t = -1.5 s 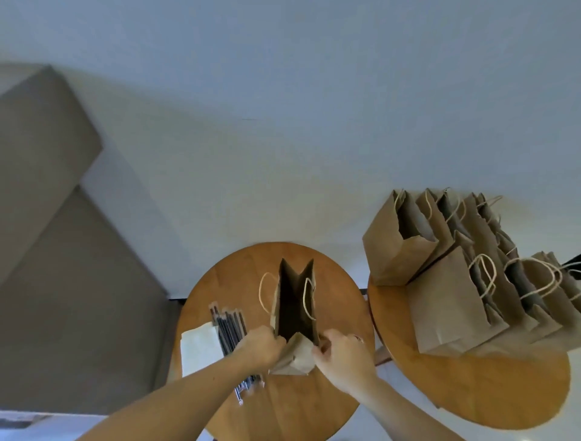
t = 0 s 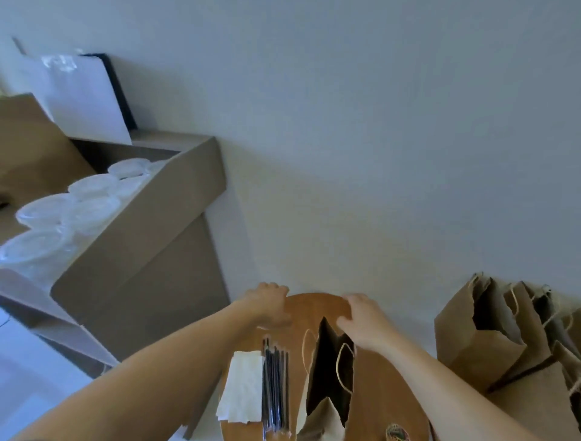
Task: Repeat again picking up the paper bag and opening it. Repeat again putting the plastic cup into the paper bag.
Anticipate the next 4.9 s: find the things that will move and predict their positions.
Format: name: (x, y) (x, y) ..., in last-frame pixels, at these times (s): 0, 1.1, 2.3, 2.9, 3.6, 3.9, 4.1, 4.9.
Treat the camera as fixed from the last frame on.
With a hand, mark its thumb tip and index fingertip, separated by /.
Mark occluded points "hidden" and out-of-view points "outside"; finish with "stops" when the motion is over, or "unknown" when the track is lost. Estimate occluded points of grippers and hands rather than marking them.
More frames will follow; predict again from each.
brown paper bag: (327, 386) (327, 386) (327, 386) (327, 388) (341, 386) (336, 386) (337, 381) (332, 387)
lidded clear plastic cup: (36, 256) (30, 263) (334, 278) (332, 315) (326, 382) (322, 387) (320, 389) (323, 378)
left hand: (291, 317)/(285, 288) (35, 200)/(38, 172) (295, 314)/(303, 284) (315, 368)/(306, 385) (301, 370)/(300, 382) (295, 371)/(295, 382) (295, 371)/(295, 384) (308, 381)/(304, 383)
right hand: (339, 315)/(343, 291) (15, 285)/(23, 232) (320, 283)/(334, 233) (322, 320)/(335, 279) (326, 399)/(325, 359) (321, 406)/(325, 362) (320, 401)/(323, 366) (333, 361)/(332, 363)

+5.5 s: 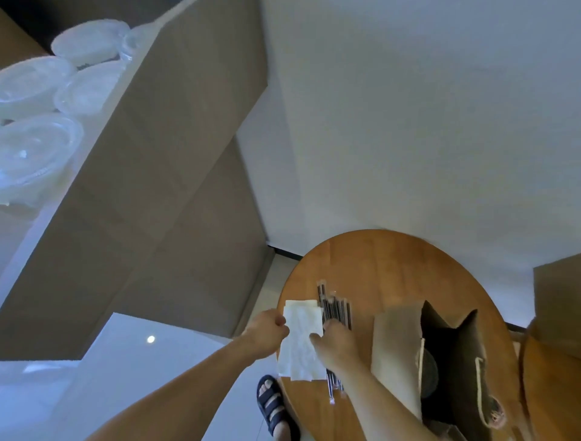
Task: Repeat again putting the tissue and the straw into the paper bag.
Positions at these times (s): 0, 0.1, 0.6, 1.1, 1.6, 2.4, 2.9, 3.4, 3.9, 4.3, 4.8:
brown paper bag: (431, 373) (431, 373) (431, 373) (431, 373) (431, 373) (431, 373) (431, 373) (431, 373) (431, 373) (431, 373) (431, 385)
white tissue: (302, 339) (302, 338) (303, 341) (305, 340) (299, 342) (309, 324) (310, 323) (333, 280) (374, 264) (447, 278) (467, 288)
wrapped black straw: hidden hidden hidden hidden hidden (344, 329) (344, 329) (344, 287) (379, 283) (455, 295) (465, 306)
left hand: (285, 324)/(285, 326) (285, 323)/(283, 322) (280, 334)/(281, 334) (298, 328)/(295, 330) (288, 335)/(292, 332) (302, 314)/(302, 308) (304, 314)/(302, 305) (321, 281)/(330, 271) (378, 263)/(381, 255) (466, 276)/(466, 264) (443, 419)/(418, 377)
right hand: (315, 331)/(320, 336) (314, 336)/(321, 335) (319, 335)/(325, 335) (309, 340)/(308, 341) (338, 339)/(342, 339) (343, 330)/(346, 332) (341, 331)/(345, 329) (338, 299)/(340, 298) (381, 279)/(405, 253) (441, 290)/(446, 280) (465, 302)/(469, 300)

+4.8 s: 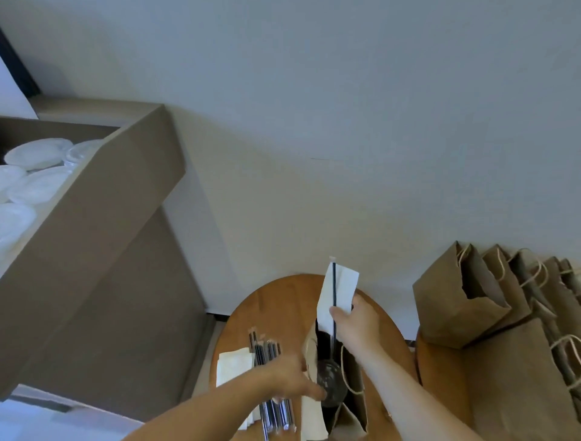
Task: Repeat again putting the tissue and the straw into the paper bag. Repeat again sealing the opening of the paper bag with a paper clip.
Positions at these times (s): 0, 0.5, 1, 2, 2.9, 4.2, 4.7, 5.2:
brown paper bag: (333, 386) (339, 381) (339, 380) (329, 380) (341, 367) (347, 365) stops
white tissue: (337, 297) (325, 353) (319, 374) hidden hidden hidden hidden hidden
wrapped black straw: (334, 309) (327, 369) (319, 372) hidden hidden hidden hidden hidden
left hand: (327, 397)/(317, 377) (310, 376)/(313, 390) (300, 385)/(303, 393) (357, 417)/(345, 386) (335, 343)/(329, 353) (331, 347)/(336, 351) stops
right hand: (334, 306)/(336, 304) (333, 373)/(327, 369) (327, 373)/(324, 372) (348, 341)/(334, 359) (368, 336)/(372, 340) unknown

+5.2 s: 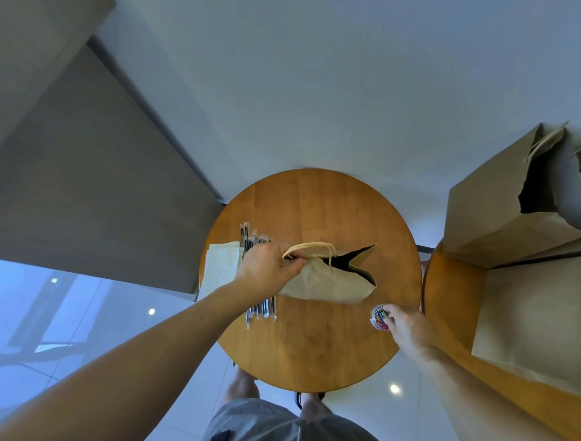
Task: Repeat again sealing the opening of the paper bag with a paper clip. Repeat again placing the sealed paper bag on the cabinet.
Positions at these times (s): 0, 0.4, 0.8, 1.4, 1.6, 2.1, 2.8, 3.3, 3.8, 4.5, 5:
brown paper bag: (327, 277) (326, 278) (319, 278) (304, 283) (300, 283) (300, 282) (302, 282) (303, 281) (303, 282) (311, 280) (296, 278)
yellow paper clip: hidden hidden (354, 290) (315, 254) (308, 256) hidden hidden hidden hidden (307, 259) (293, 238)
left hand: (304, 258)/(307, 264) (304, 258)/(303, 269) (301, 256)/(295, 271) (302, 257)/(297, 257) (303, 255)/(300, 257) (303, 250)/(300, 258) (302, 253)/(303, 255) (301, 253)/(294, 259) (301, 256)/(289, 263) (258, 277)/(269, 267) (239, 259)/(233, 275)
right hand: (385, 320)/(389, 320) (387, 322)/(388, 318) (352, 295)/(355, 294) (317, 258)/(312, 252) (313, 259)/(308, 246) (311, 243)/(307, 239) (311, 246)/(305, 244) (320, 264)/(325, 266) (307, 253)/(314, 245) (343, 292)/(350, 241) (350, 243)/(348, 244)

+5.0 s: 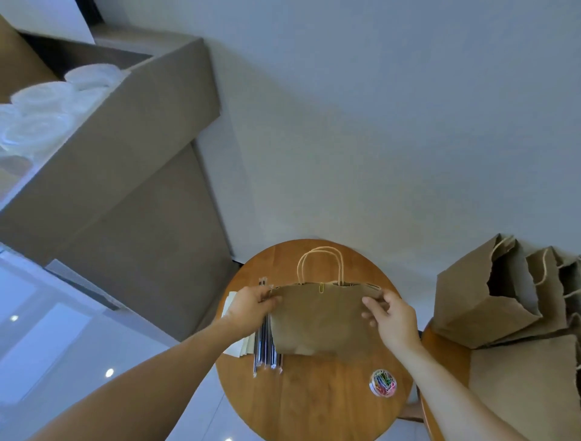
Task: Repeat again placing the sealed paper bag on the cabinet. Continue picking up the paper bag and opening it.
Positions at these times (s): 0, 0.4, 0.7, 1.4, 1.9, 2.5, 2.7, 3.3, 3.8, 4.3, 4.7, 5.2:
brown paper bag: (324, 318) (213, 299) outside outside outside outside outside outside outside hidden hidden hidden
yellow paper clip: (322, 288) (243, 226) outside hidden outside outside outside hidden hidden hidden hidden hidden
left hand: (277, 299)/(272, 310) (176, 251)/(183, 259) outside unknown
right hand: (365, 299)/(363, 299) (308, 233)/(312, 233) (124, 123)/(119, 133) outside outside outside outside outside outside (206, 184)/(255, 147) (348, 273)/(389, 252) (549, 404)/(570, 416)

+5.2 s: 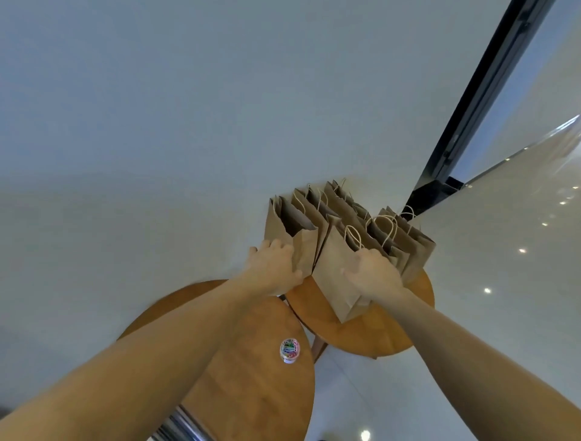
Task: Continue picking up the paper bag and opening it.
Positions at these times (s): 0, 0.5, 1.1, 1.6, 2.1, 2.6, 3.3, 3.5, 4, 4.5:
brown paper bag: (345, 273) (357, 262) (299, 280) (180, 377) (176, 352) (203, 308) (194, 302) (187, 303) (148, 293) (148, 293)
left hand: (301, 270)/(290, 252) (325, 277)/(310, 266) (267, 295)/(251, 286) (177, 381)/(167, 377) (218, 358)/(196, 354) (226, 349)/(197, 353) (166, 385)/(169, 390) (181, 369)/(185, 380) (209, 365)/(173, 354) (48, 323)/outside
right hand: (345, 269)/(354, 266) (366, 266)/(372, 271) (296, 269)/(303, 271) (230, 354)/(237, 361) (216, 347)/(223, 348) (228, 338)/(224, 331) (242, 308)/(244, 304) (234, 314)/(237, 312) (224, 349)/(223, 318) (110, 294)/(95, 268)

